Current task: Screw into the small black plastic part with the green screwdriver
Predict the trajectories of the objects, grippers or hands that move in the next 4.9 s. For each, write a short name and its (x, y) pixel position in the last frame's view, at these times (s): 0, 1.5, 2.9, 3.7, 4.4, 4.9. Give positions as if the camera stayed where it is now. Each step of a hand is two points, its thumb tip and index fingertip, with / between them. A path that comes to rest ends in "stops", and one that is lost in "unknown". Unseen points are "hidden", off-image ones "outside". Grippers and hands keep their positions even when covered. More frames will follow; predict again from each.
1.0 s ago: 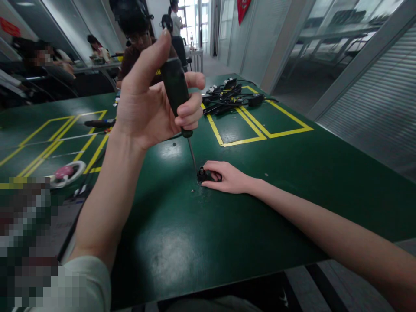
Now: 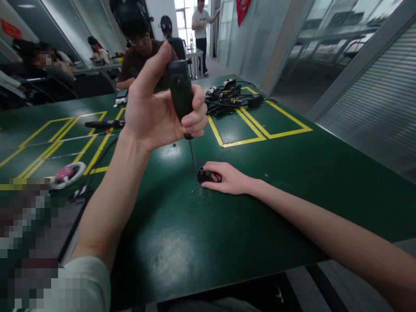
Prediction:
dark green screwdriver: (184, 107) (186, 117) (183, 106) (192, 102) (186, 106) (182, 106)
left hand: (156, 2)/(193, 112) (199, 163)/(225, 147) (213, 127)/(229, 120) (205, 96)/(202, 127) (134, 15)/(209, 119) (130, 5)/(189, 123)

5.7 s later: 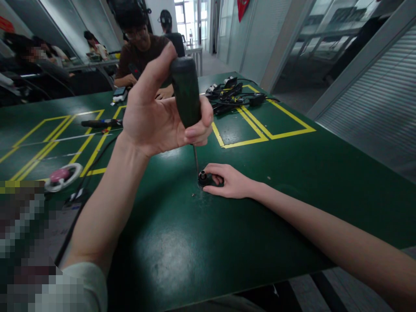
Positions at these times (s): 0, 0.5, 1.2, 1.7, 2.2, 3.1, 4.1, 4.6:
dark green screwdriver: (189, 108) (187, 108) (181, 110) (178, 111) (180, 107) (185, 109) (187, 102) (175, 109)
left hand: outside/(198, 121) (154, 3)/(189, 120) (150, 2)/(188, 116) (160, 1)/(187, 112) (158, 10)/(188, 111) outside/(192, 112) outside/(192, 110) (193, 94)/(188, 110)
right hand: (202, 190)/(202, 182) (203, 174)/(200, 174) (202, 176)/(201, 175) (202, 176)/(201, 175) (203, 174)/(200, 173) (202, 188)/(203, 180) (201, 188)/(204, 180) (199, 190)/(200, 179)

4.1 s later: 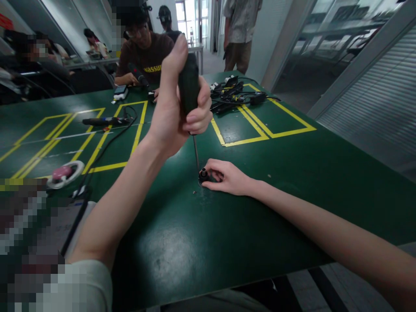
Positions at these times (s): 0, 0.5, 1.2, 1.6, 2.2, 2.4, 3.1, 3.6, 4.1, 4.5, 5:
dark green screwdriver: (190, 100) (178, 107) (198, 115) (204, 115) (190, 115) (189, 115) (191, 118) (190, 120) (178, 121) (175, 115) (186, 112)
left hand: outside/(195, 107) (197, 91)/(191, 108) (205, 149)/(210, 142) (206, 156)/(203, 141) (201, 157)/(203, 157) (204, 158)/(200, 159) (202, 160)/(199, 163) (202, 162)/(200, 164) (203, 157)/(204, 134) (207, 138)/(185, 54) (219, 129)/(187, 92)

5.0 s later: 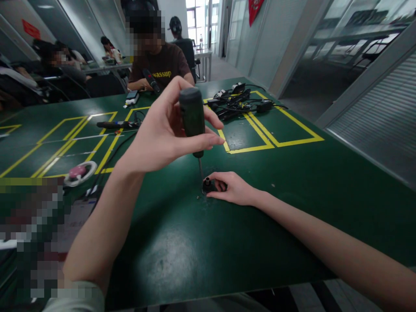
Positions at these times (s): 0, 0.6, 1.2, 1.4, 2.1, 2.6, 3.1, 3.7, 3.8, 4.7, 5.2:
left hand: (224, 143)/(196, 109) (168, 46)/(201, 136) (167, 51)/(204, 140) (174, 58)/(206, 129) (164, 57)/(212, 128) (168, 60)/(205, 131) (167, 61)/(203, 137) (171, 60)/(205, 139) (168, 62)/(211, 132) (165, 63)/(203, 142) (172, 69)/(214, 141)

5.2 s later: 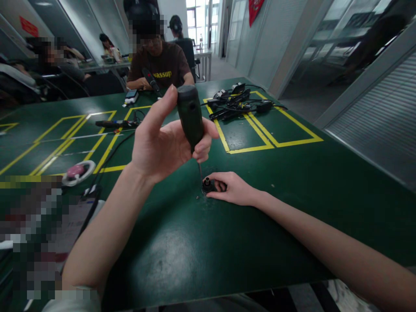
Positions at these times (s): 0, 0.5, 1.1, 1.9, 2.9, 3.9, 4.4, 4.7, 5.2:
left hand: (173, 67)/(215, 140) (169, 63)/(211, 135) (171, 64)/(203, 134) (175, 64)/(204, 134) (177, 72)/(210, 131) (164, 64)/(204, 140) (171, 64)/(205, 135) (177, 74)/(208, 131) (167, 65)/(202, 139)

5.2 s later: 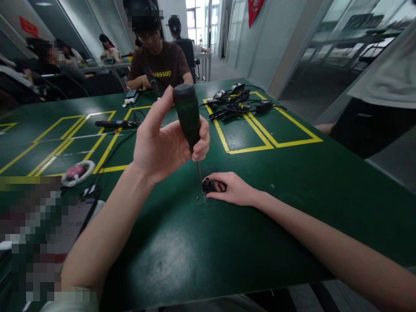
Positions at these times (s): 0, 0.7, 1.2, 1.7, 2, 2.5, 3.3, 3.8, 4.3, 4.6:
left hand: (167, 65)/(203, 139) (173, 67)/(204, 140) (177, 73)/(210, 131) (167, 73)/(205, 137) (168, 71)/(207, 130) (182, 78)/(203, 138) (161, 62)/(198, 139) (170, 68)/(205, 137) (172, 71)/(202, 134) (175, 75)/(216, 135)

